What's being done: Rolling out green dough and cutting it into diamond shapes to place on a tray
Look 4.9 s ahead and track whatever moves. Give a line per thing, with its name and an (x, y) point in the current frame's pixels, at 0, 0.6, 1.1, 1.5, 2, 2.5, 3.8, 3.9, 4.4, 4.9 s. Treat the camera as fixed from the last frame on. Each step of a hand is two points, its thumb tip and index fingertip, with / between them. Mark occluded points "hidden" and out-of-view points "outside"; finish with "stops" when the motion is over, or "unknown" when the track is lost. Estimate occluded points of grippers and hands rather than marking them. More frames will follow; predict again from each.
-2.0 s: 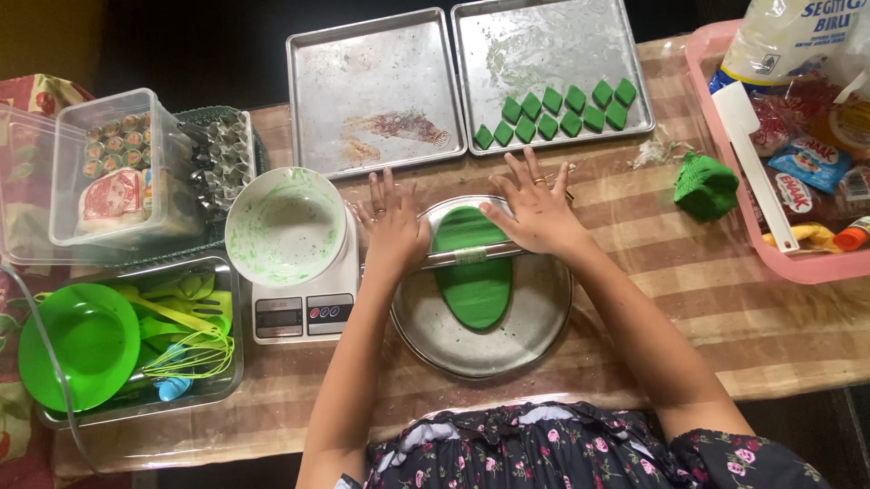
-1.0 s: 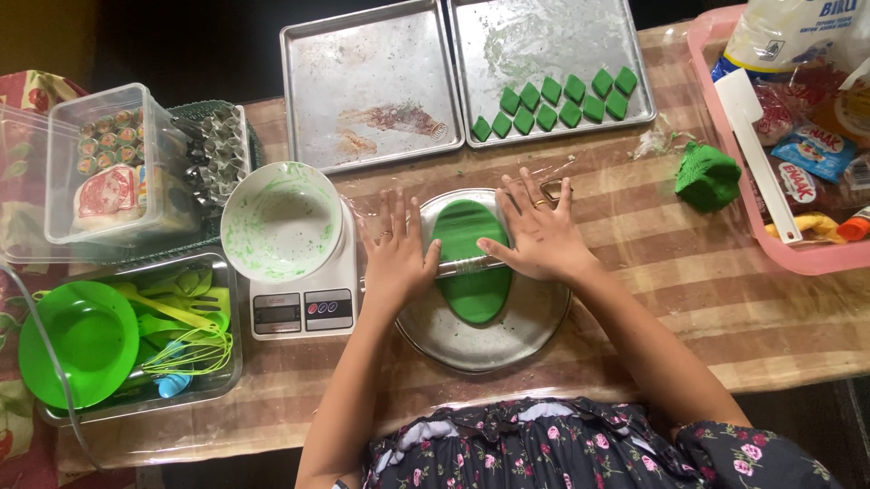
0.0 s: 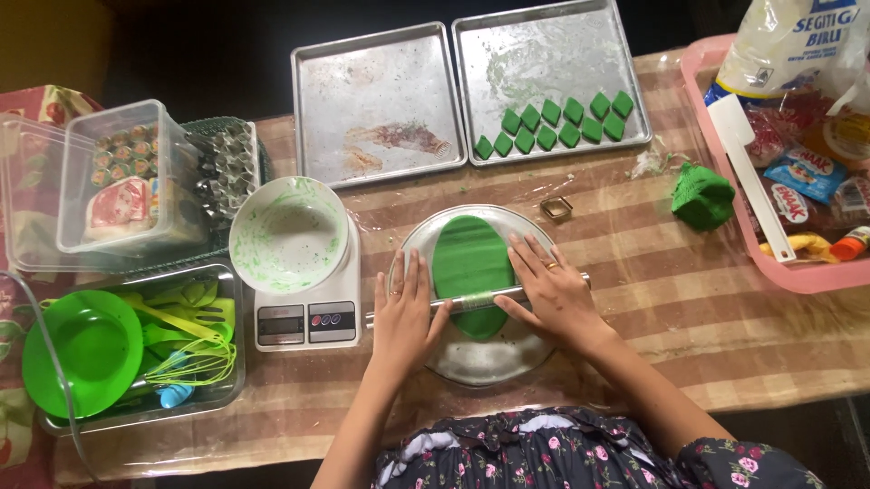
metal rolling pin: (477, 300) (477, 297) (475, 303) (478, 307) (480, 315) (475, 287) (481, 327) (481, 330) (477, 300) (474, 269)
left hand: (453, 306)/(424, 262) (429, 268)/(414, 231) (428, 277)/(412, 242) (430, 289)/(416, 252) (434, 301)/(423, 263) (399, 231)/(396, 201) (425, 311)/(411, 273) (427, 321)/(414, 281) (411, 266)/(392, 223) (401, 196)/(403, 183)
right hand: (498, 302)/(510, 252) (515, 240)/(521, 212) (515, 255)/(519, 229) (515, 266)/(521, 232) (515, 290)/(523, 243) (516, 208)/(535, 178) (512, 301)/(528, 253) (515, 313)/(530, 262) (509, 235)/(535, 196) (508, 157)/(525, 131)

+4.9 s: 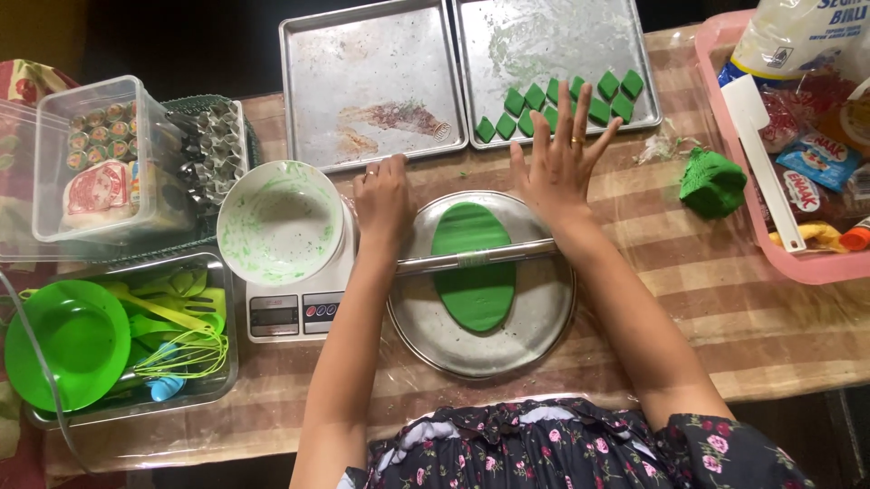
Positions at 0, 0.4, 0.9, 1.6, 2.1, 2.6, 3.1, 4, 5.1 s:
metal rolling pin: (474, 258) (471, 243) stops
left hand: (399, 181)/(401, 168) (393, 150)/(399, 144) (396, 149)/(401, 144) stops
right hand: (512, 142)/(531, 114) (512, 113)/(526, 96) (506, 113)/(515, 90) (502, 117)/(511, 93) stops

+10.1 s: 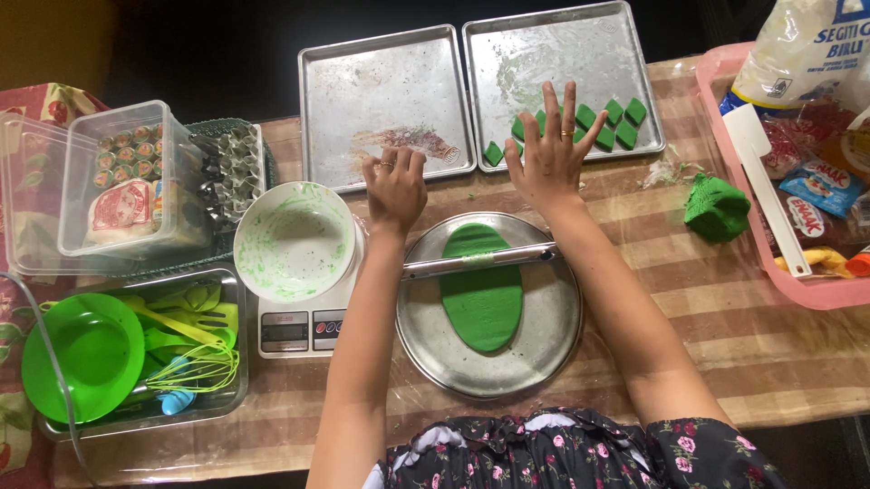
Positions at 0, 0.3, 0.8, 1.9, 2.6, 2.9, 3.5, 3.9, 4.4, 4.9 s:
metal rolling pin: (478, 261) (477, 260) (479, 260) (478, 260) (479, 260) (479, 260) (478, 265) (480, 278) (481, 286) (481, 291)
left hand: (414, 171)/(417, 167) (414, 172)/(416, 168) (413, 172)/(416, 168) (412, 171)/(416, 167) (412, 171)/(417, 166) (413, 172)/(417, 167) (406, 179)/(417, 176) (410, 201)/(426, 196) (409, 219)/(423, 208) (411, 230)/(426, 219)
right hand: (510, 140)/(520, 123) (510, 139)/(520, 122) (511, 140)/(520, 122) (511, 139)/(520, 123) (511, 140)/(521, 123) (512, 139)/(521, 123) (519, 147)/(528, 132) (520, 183)/(530, 160) (515, 208)/(527, 187) (511, 220)/(524, 199)

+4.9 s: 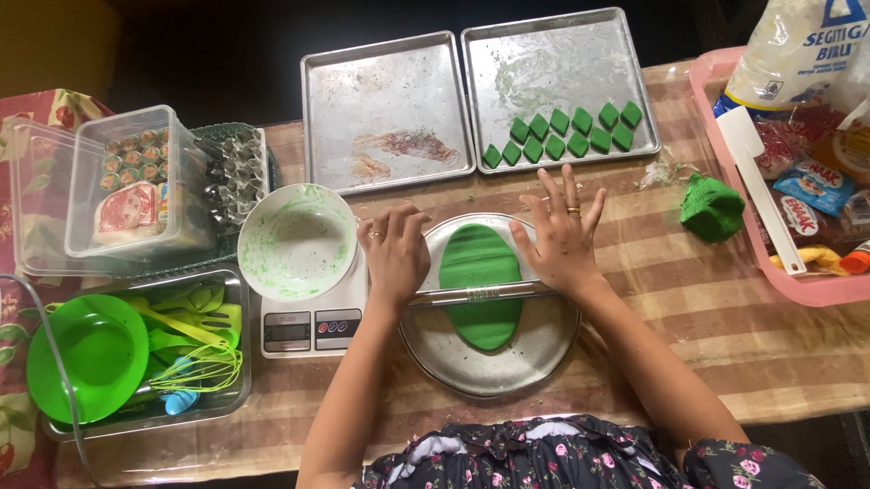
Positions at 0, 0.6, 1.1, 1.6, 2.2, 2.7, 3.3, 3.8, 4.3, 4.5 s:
metal rolling pin: (481, 293) (479, 299) (480, 302) (480, 303) (481, 315) (487, 329) (487, 293) (479, 284) (475, 258) (475, 256)
left hand: (412, 234)/(426, 222) (411, 243)/(428, 233) (413, 250)/(428, 239) (416, 256)/(429, 244) (426, 279)/(429, 252) (443, 308)/(438, 270) (426, 245)/(434, 210) (464, 276)/(437, 240) (432, 223)/(427, 199) (435, 229)/(437, 219)
right hand: (510, 223)/(522, 203) (509, 242)/(519, 221) (509, 249)/(517, 231) (505, 259)/(515, 239) (502, 282)/(516, 253) (503, 317)/(519, 270) (523, 224)/(539, 185) (498, 263)/(512, 228) (494, 203)/(515, 213) (516, 199)/(522, 208)

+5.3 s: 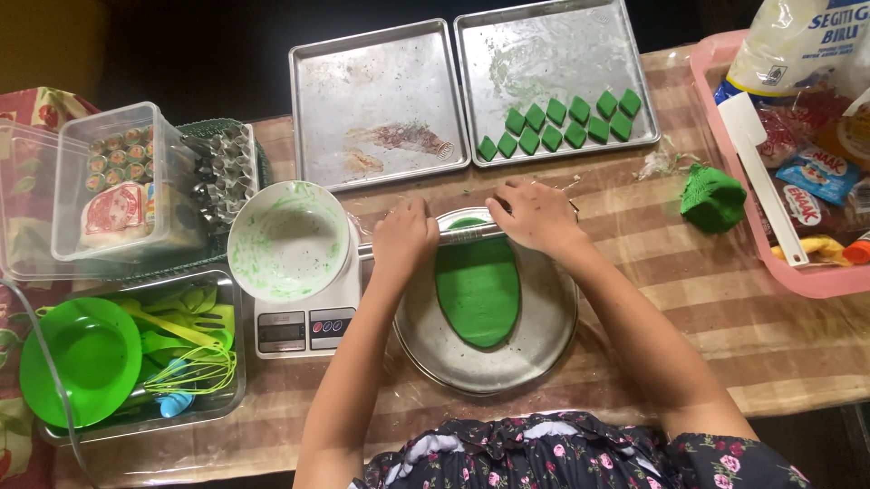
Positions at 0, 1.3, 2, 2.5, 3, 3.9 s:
left hand: (425, 222)/(421, 216) (418, 203)/(423, 204) (427, 228)/(426, 208) (448, 224)/(443, 214) (463, 219)/(467, 211) (465, 223)/(465, 212)
right hand: (487, 204)/(496, 203) (490, 187)/(507, 199) (485, 216)/(496, 190) (482, 220)/(492, 199) (470, 213)/(470, 205) (466, 217)/(467, 212)

